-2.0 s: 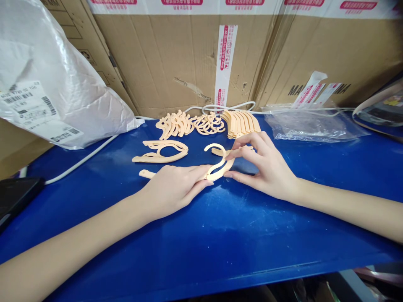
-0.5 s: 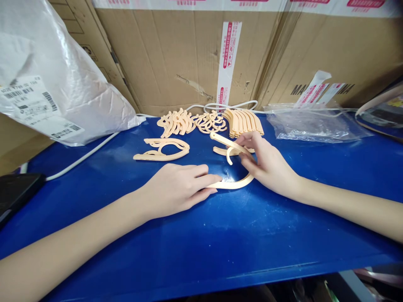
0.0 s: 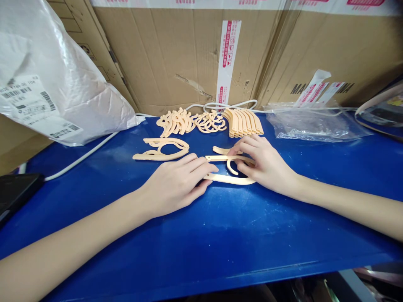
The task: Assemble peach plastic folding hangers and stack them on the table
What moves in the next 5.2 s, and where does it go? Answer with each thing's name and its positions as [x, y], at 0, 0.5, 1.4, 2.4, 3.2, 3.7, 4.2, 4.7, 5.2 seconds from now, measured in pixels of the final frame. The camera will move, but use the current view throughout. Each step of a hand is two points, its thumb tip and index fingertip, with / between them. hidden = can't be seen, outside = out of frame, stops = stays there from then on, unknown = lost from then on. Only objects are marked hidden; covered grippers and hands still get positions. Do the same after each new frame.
peach folding hanger with hook: [233, 169] [237, 169] [237, 169] [228, 168] [230, 161] [234, 159] [236, 158] [237, 156] [236, 159]
small peach hanger clip: hidden hidden hidden hidden [203, 168] [201, 164] [205, 167] [207, 170] [206, 177]
small peach hanger clip: [224, 151] [224, 151] [230, 150] [238, 147] stops
left hand: [211, 179]/[214, 173] [212, 179]/[214, 177] [211, 178]/[209, 178] [222, 188]/[214, 182] [208, 169]/[199, 174] [202, 164]/[195, 175] [206, 168]/[196, 181] [208, 171]/[204, 182] [216, 184]/[199, 186]
right hand: [238, 162]/[231, 160] [250, 142]/[251, 141] [247, 154]/[252, 154] [234, 179]/[242, 177] [228, 179]/[229, 176] [231, 182]/[231, 180] [232, 177]/[232, 172] [231, 178]/[224, 168] [228, 182]/[223, 172]

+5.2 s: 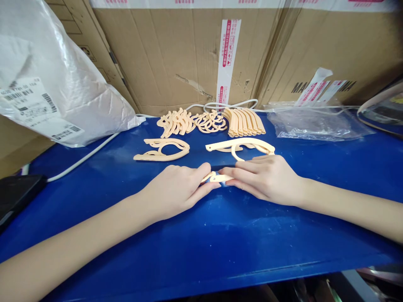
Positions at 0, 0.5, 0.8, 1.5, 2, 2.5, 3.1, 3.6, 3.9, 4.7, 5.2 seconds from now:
peach folding hanger with hook: [237, 159] [237, 159] [236, 160] [237, 160] [239, 159] [236, 162] [230, 162] [233, 167] [234, 172] [230, 175] [230, 174]
small peach hanger clip: [207, 177] [208, 178] [208, 179] [207, 184] [206, 182] hidden hidden hidden hidden [206, 186] [215, 182]
left hand: [217, 185]/[200, 187] [220, 186]/[200, 183] [219, 184]/[197, 185] [216, 182]/[199, 182] [215, 181]/[199, 184] [215, 187]/[209, 196] [207, 178]/[200, 189] [217, 201]/[198, 198] [214, 201]/[199, 202] [207, 179]/[212, 167] [209, 182]/[219, 183]
right hand: [229, 182]/[224, 172] [230, 183]/[223, 173] [230, 183]/[222, 175] [231, 183]/[219, 174] [233, 183]/[221, 171] [230, 192]/[218, 179] [245, 153]/[240, 154] [240, 157]/[231, 157] [239, 160]/[232, 162] stops

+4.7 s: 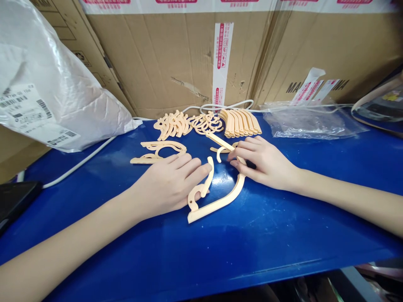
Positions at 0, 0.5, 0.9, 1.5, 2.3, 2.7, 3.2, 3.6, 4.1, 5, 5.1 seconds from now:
peach folding hanger with hook: [225, 176] [226, 175] [227, 175] [228, 172] [221, 180] [222, 181] [209, 186] [206, 186] [205, 178] [205, 170] [205, 171]
small peach hanger clip: [201, 188] [211, 184] [222, 186] [213, 180] [203, 171] [203, 174] [209, 164] [208, 168] [209, 168] [208, 159] [208, 159]
small peach hanger clip: [222, 150] [222, 150] [222, 150] [222, 150] [222, 150] [222, 150] [231, 149] [229, 145] [255, 142] [241, 158] [240, 160]
left hand: [202, 181]/[207, 169] [204, 184]/[215, 184] [208, 195]/[219, 195] [210, 195]/[224, 188] [204, 181]/[217, 179] [212, 193]/[220, 184] [209, 185]/[207, 186] [203, 178]/[206, 171] [202, 175]/[204, 177] [210, 187]/[207, 186] [210, 186]/[206, 186]
right hand: [234, 163]/[230, 164] [232, 163]/[229, 163] [231, 163]/[228, 162] [231, 165]/[228, 163] [231, 193]/[228, 181] [231, 189]/[228, 182] [243, 147]/[250, 146] [247, 148]/[248, 149] [249, 127]/[242, 144] [230, 164]/[235, 167] [231, 165]/[231, 164]

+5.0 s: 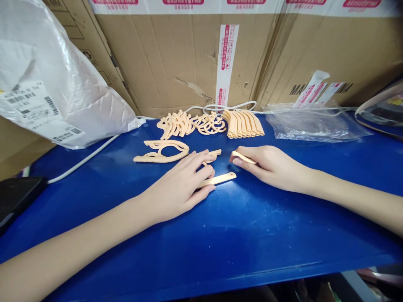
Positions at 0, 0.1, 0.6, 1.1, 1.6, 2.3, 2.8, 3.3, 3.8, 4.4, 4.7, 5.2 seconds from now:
peach folding hanger with hook: [208, 169] [208, 170] [208, 166] [208, 167] [211, 168] [212, 169] [212, 171] [213, 172] [203, 178] [203, 187] [202, 186] [202, 181]
small peach hanger clip: [212, 159] [211, 158] hidden hidden hidden hidden hidden hidden [208, 158] [207, 155] stops
small peach hanger clip: [244, 158] [244, 160] [236, 160] [239, 162] [240, 166] [242, 169] [243, 172] [244, 174] [245, 184] [226, 192] [222, 190] hidden
left hand: [213, 186]/[209, 185] [213, 185]/[208, 185] [211, 179]/[205, 183] [211, 178]/[204, 183] [210, 180]/[217, 176] [210, 182]/[217, 179] [209, 183]/[214, 181] [211, 185]/[214, 184] [203, 176]/[214, 169] [206, 174]/[211, 164] stops
right hand: [233, 163]/[237, 167] [234, 165]/[234, 164] [235, 163]/[235, 166] [231, 170]/[236, 174] [230, 173]/[235, 177] [232, 174]/[243, 173] [232, 175]/[240, 174] [233, 179]/[240, 179] [248, 198]/[243, 196] [247, 204]/[236, 216] [228, 230]/[229, 200] [236, 204]/[223, 205]

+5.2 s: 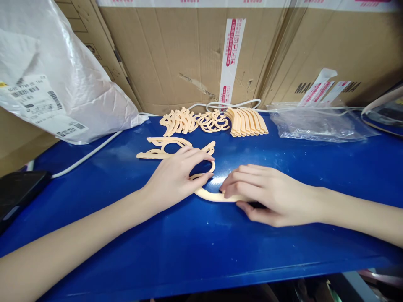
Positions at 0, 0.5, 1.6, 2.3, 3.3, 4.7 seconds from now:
peach folding hanger with hook: [207, 178] [222, 172] [226, 178] [225, 180] [223, 164] [222, 171]
small peach hanger clip: [210, 152] [210, 154] [215, 171] [218, 170] [210, 156] hidden
small peach hanger clip: hidden hidden [229, 162] [212, 182] [209, 172] [207, 179]
left hand: [212, 171]/[215, 163] [199, 166]/[217, 162] [205, 170]/[217, 162] [214, 194]/[223, 163] [217, 182]/[216, 142] [226, 202]/[231, 151]
right hand: [242, 202]/[228, 202] [244, 166]/[239, 174] [240, 165]/[239, 163] [240, 193]/[232, 176] [240, 151]/[254, 168] [240, 168]/[240, 178]

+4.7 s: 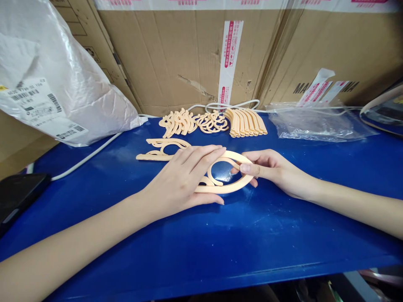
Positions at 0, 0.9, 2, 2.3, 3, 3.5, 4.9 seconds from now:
peach folding hanger with hook: [220, 172] [172, 147] [169, 145] [169, 145] [166, 146] stops
left hand: [225, 203]/[229, 152] [172, 160]/[179, 138] [168, 155]/[176, 136] [167, 154]/[175, 136] [151, 161]/[158, 130] [151, 156]/[155, 128] [146, 143]/[145, 142]
right hand: [238, 169]/[238, 179] [239, 173]/[231, 164] stops

